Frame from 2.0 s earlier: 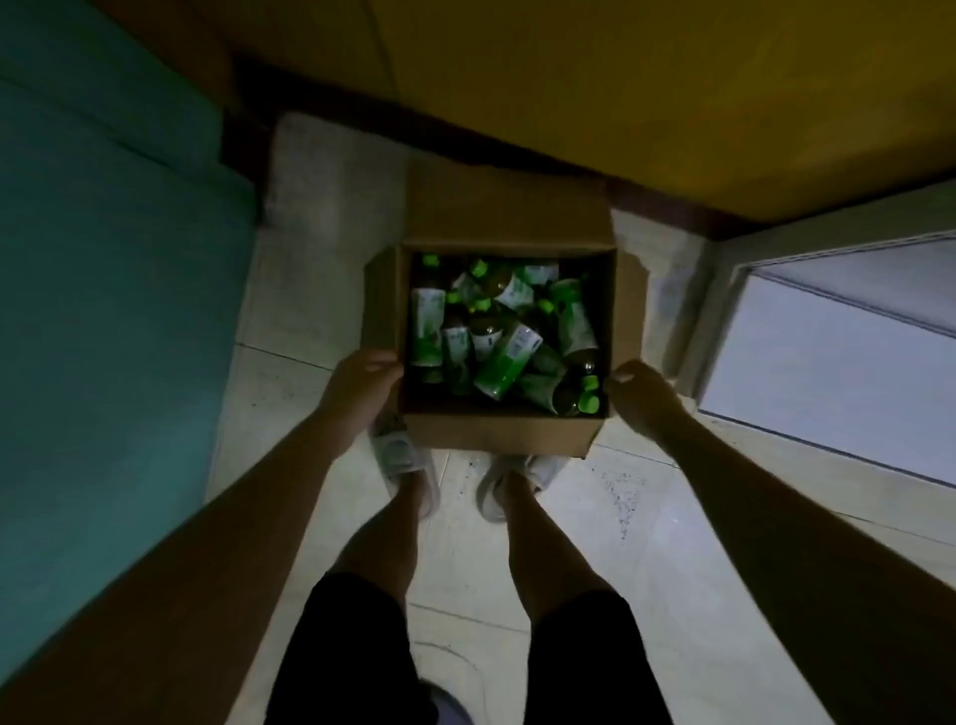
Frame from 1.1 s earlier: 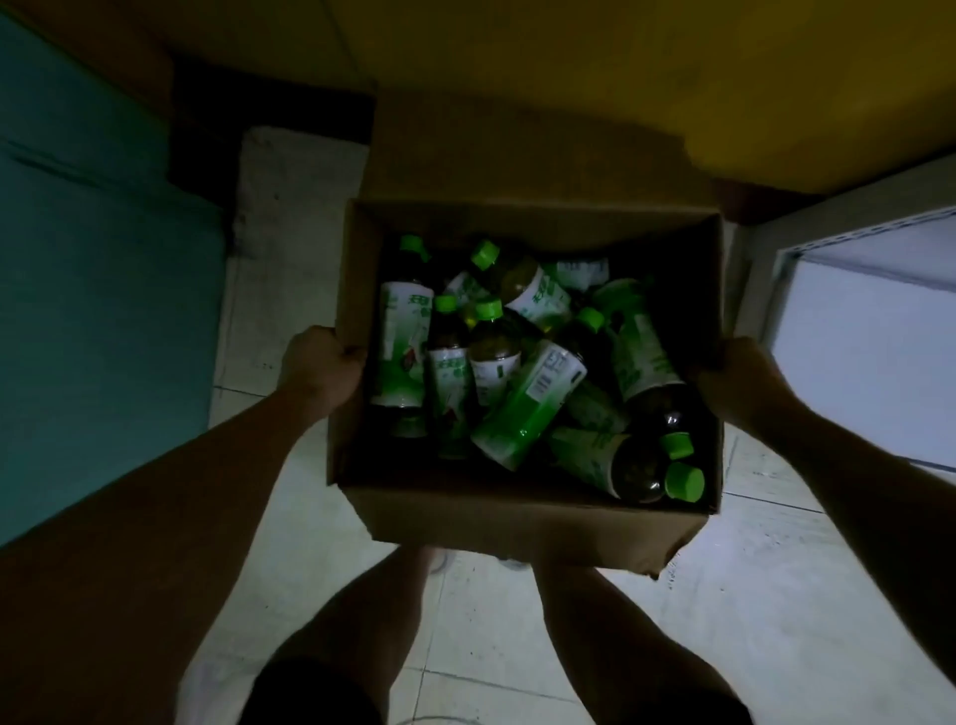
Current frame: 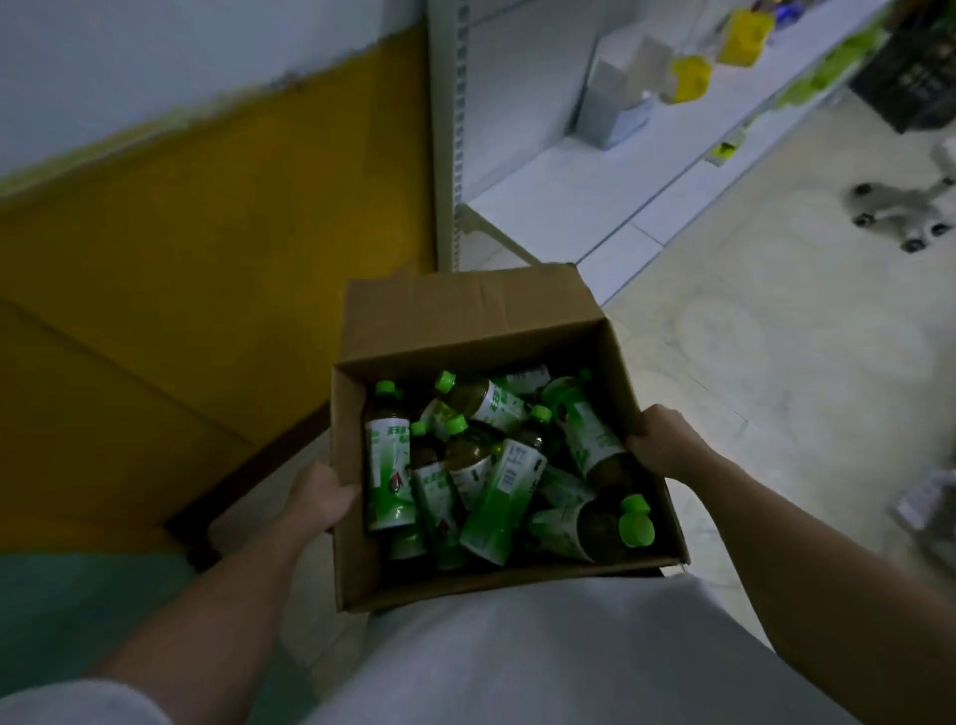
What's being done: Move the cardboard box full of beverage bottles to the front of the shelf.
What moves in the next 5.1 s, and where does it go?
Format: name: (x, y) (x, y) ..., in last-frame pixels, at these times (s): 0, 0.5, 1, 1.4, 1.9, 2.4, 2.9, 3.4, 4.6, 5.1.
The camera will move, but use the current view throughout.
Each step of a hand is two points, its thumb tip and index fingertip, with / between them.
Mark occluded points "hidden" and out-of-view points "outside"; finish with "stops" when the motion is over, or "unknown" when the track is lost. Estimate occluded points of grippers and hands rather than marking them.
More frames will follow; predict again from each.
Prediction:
open cardboard box: (500, 456) (623, 451) (823, 363) (901, 312) (949, 243) outside outside outside (955, 38) outside
green tea bottle with green cap: (506, 492) (637, 483) (857, 391) (927, 325) outside outside outside outside outside outside
green tea bottle with green cap: (388, 460) (522, 419) (723, 321) (806, 272) (863, 208) (934, 146) (940, 105) (955, 79) (903, 59) (947, 88)
green tea bottle with green cap: (469, 475) (586, 459) (774, 372) (850, 321) (898, 253) outside outside outside (926, 69) (950, 86)
green tea bottle with green cap: (433, 499) (546, 469) (734, 376) (810, 322) (861, 253) (929, 190) (939, 144) (952, 115) (910, 84) (947, 105)
green tea bottle with green cap: (587, 532) (689, 548) (880, 463) (946, 399) outside outside outside outside outside outside
left hand: (357, 491)/(352, 491) (496, 430)/(495, 437) (703, 326)/(701, 329) (798, 266)/(796, 266) (872, 186)/(867, 185) outside/(949, 126) outside outside outside outside
right hand: (634, 440)/(640, 441) (758, 486)/(756, 493) outside outside outside outside outside outside outside outside

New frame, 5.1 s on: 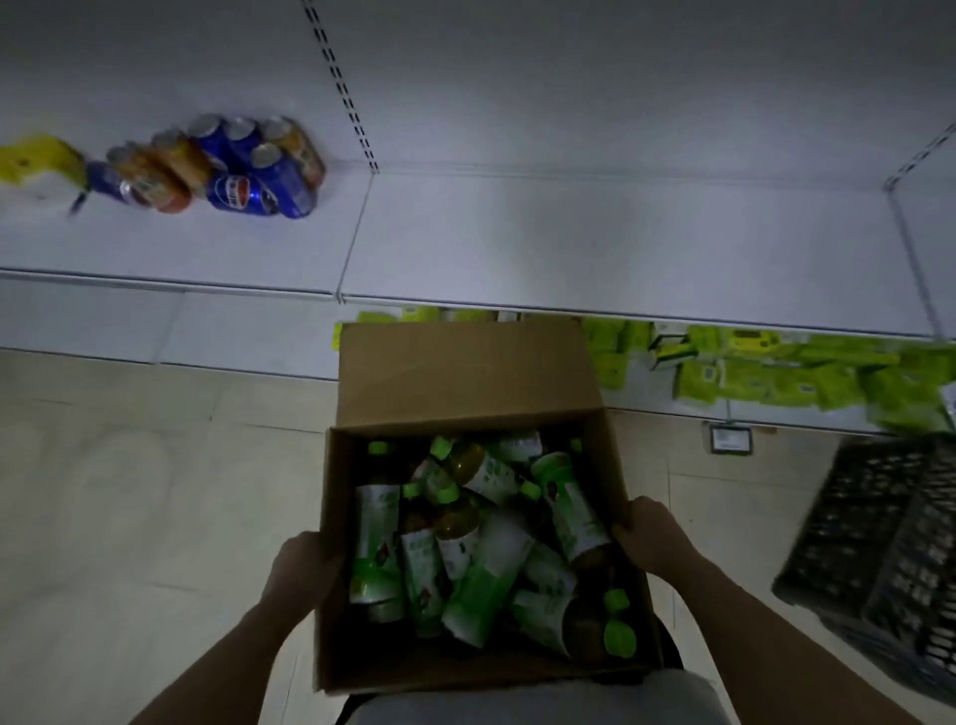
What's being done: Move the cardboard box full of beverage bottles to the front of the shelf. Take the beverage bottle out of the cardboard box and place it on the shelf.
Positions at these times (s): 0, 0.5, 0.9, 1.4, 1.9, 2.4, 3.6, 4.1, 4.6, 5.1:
open cardboard box: (481, 531) (509, 514) (516, 481) (514, 487) stops
green tea bottle with green cap: (490, 571) (506, 534) (512, 503) (500, 526) (496, 555) (516, 508) (509, 476) (484, 443) (450, 426) (373, 362)
green tea bottle with green cap: hidden hidden hidden hidden hidden hidden (521, 492) (505, 474) (502, 448) (471, 379)
green tea bottle with green cap: (376, 529) (426, 492) (458, 470) (464, 464) (463, 465) (463, 465) (463, 465) (463, 465) (463, 465) hidden
green tea bottle with green cap: (457, 547) (485, 511) (498, 489) (491, 506) (493, 504) (493, 504) (493, 504) (493, 504) (493, 504) hidden
green tea bottle with green cap: (420, 565) (455, 530) (478, 498) (481, 489) (481, 486) (481, 486) (481, 486) (481, 486) (481, 486) hidden
green tea bottle with green cap: (568, 625) (567, 603) (559, 546) (549, 525) (543, 517) (543, 517) (543, 517) (543, 517) (543, 517) hidden
left hand: (342, 553)/(329, 574) (401, 494)/(392, 503) (442, 481)/(435, 485) (461, 496)/(451, 481) (481, 503)/(469, 478) (508, 512)/(502, 495) (507, 502)/(498, 477) (494, 456)/(487, 443) (469, 426)/(459, 401) (404, 348)/(383, 309)
right hand: (613, 525)/(633, 541) (611, 524)/(619, 531) (580, 497)/(581, 503) (548, 500)/(560, 490) (531, 508)/(546, 492) (535, 528)/(561, 506) (517, 490)/(531, 478) (510, 457)/(526, 443) (521, 411)/(525, 397) (468, 350)/(495, 315)

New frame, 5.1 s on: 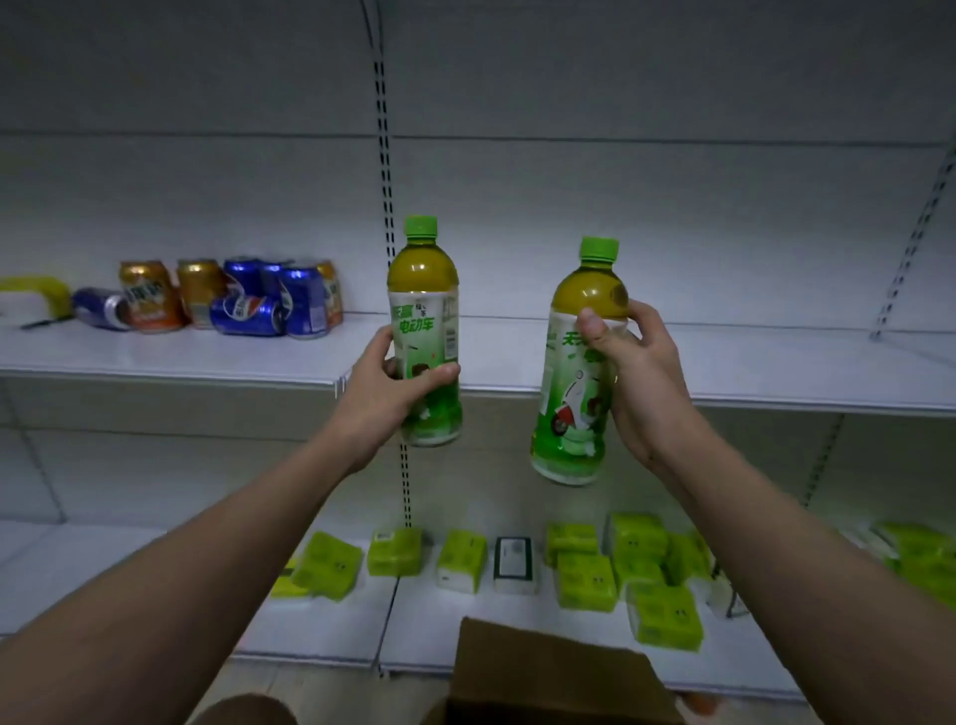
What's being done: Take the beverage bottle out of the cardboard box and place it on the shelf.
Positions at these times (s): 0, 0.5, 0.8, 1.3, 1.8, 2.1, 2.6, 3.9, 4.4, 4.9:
green tea bottle with green cap: (426, 332) (426, 290) (428, 290) (429, 290) (411, 279) (412, 272) stops
green tea bottle with green cap: (581, 362) (526, 287) (509, 297) (509, 297) (473, 283) (463, 275) (457, 269) stops
left hand: (455, 369)/(428, 330) (453, 325)/(420, 278) (455, 323)/(428, 288) (455, 356)/(416, 295) (431, 335)/(404, 302) (431, 321)/(403, 295) (433, 314)/(406, 290) (467, 322)/(449, 337) (519, 430)/(501, 432) outside
right hand: (575, 314)/(596, 299) (508, 248)/(545, 227) (496, 260)/(526, 241) (493, 337)/(520, 291) (461, 319)/(480, 296) (451, 310)/(472, 291) (448, 299)/(462, 285) (493, 319)/(509, 329) (530, 440)/(545, 451) outside

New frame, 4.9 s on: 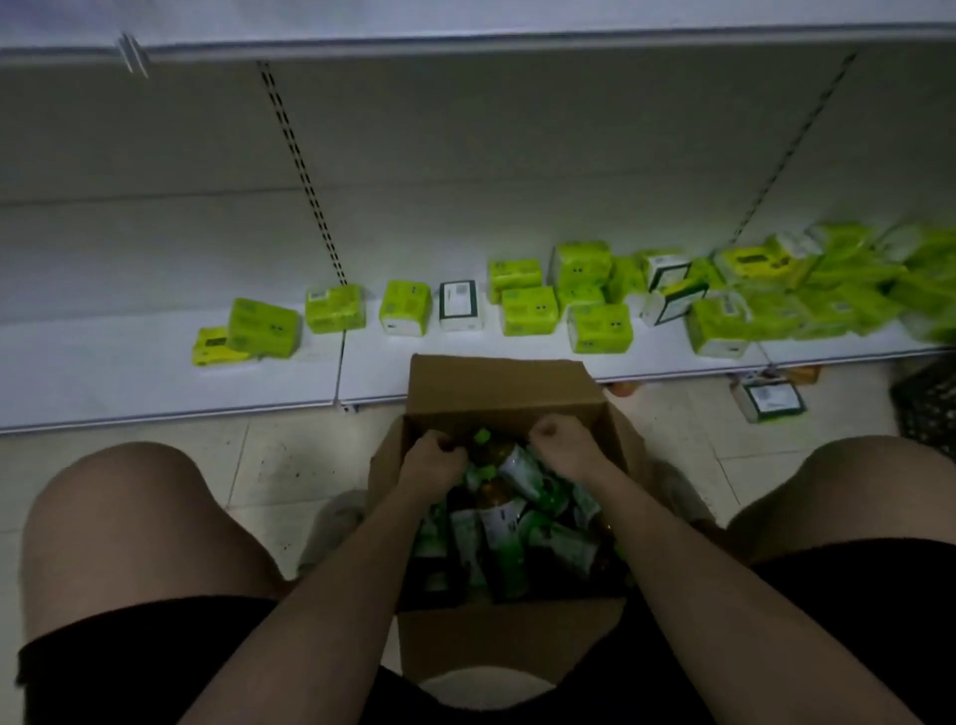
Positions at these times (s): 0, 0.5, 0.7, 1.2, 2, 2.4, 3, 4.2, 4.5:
green tea bottle with green cap: (433, 526) (433, 526) (430, 512) (435, 524) (454, 470) (426, 419) (411, 299) outside outside
green tea bottle with green cap: (502, 531) (502, 531) (502, 528) (504, 527) (523, 490) (537, 439) (558, 343) outside outside
left hand: (461, 445)/(455, 444) (463, 520)/(423, 496) (461, 531)/(421, 506) (481, 537)/(425, 515) (476, 524)/(452, 476) (440, 419)/(449, 422) (412, 286)/(437, 294) outside outside
right hand: (535, 438)/(538, 459) (499, 502)/(505, 505) (479, 498)/(490, 489) (474, 517)/(495, 501) (506, 477)/(527, 449) (554, 398)/(546, 394) (587, 265)/(529, 291) outside outside

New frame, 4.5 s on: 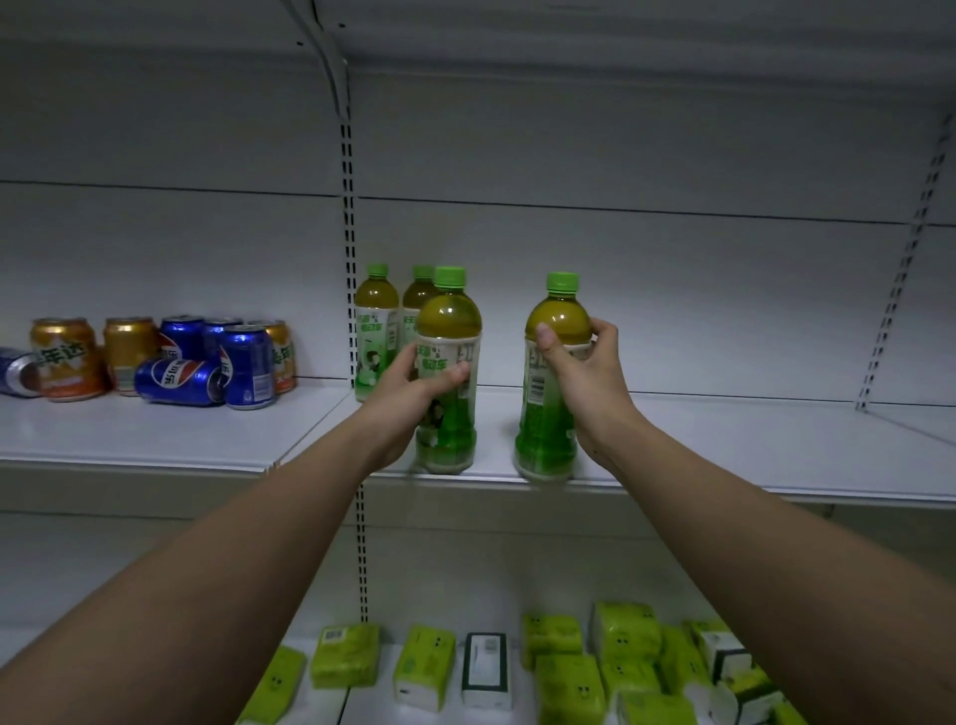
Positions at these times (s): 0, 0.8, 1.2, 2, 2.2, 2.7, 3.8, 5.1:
green tea bottle with green cap: (447, 371) (451, 373) (457, 359) (461, 336) (460, 335) (461, 335) (460, 325) (460, 325)
green tea bottle with green cap: (553, 377) (551, 377) (533, 363) (502, 339) (500, 337) (500, 351) stops
left hand: (469, 369)/(455, 343) (482, 439)/(428, 369) (477, 419)/(439, 392) (472, 384)/(441, 371) (470, 382)/(440, 373) (464, 399)/(441, 381) outside outside
right hand: (542, 323)/(575, 316) (537, 432)/(564, 383) (518, 414)/(543, 383) (492, 380)/(516, 363) (490, 375)/(514, 360) (500, 394)/(520, 382) outside outside

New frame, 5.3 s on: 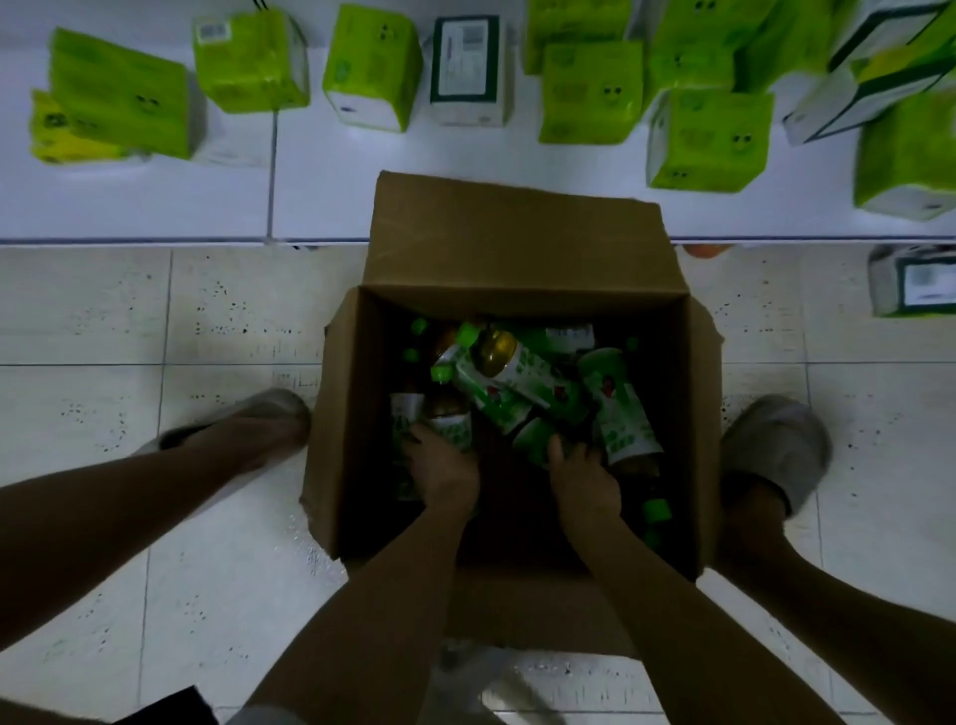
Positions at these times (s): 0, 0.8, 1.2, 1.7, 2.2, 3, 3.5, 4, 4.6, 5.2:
green tea bottle with green cap: (448, 429) (441, 429) (435, 467) (433, 524) hidden hidden hidden hidden hidden hidden
green tea bottle with green cap: (560, 456) (540, 470) (537, 463) (546, 511) hidden hidden hidden hidden hidden hidden
left hand: (475, 449)/(416, 428) (479, 446)/(426, 387) (480, 482)/(433, 391) (483, 513)/(436, 400) unknown
right hand: (569, 487)/(560, 434) (526, 425)/(517, 416) (567, 442)/(520, 408) (508, 534)/(521, 409) unknown

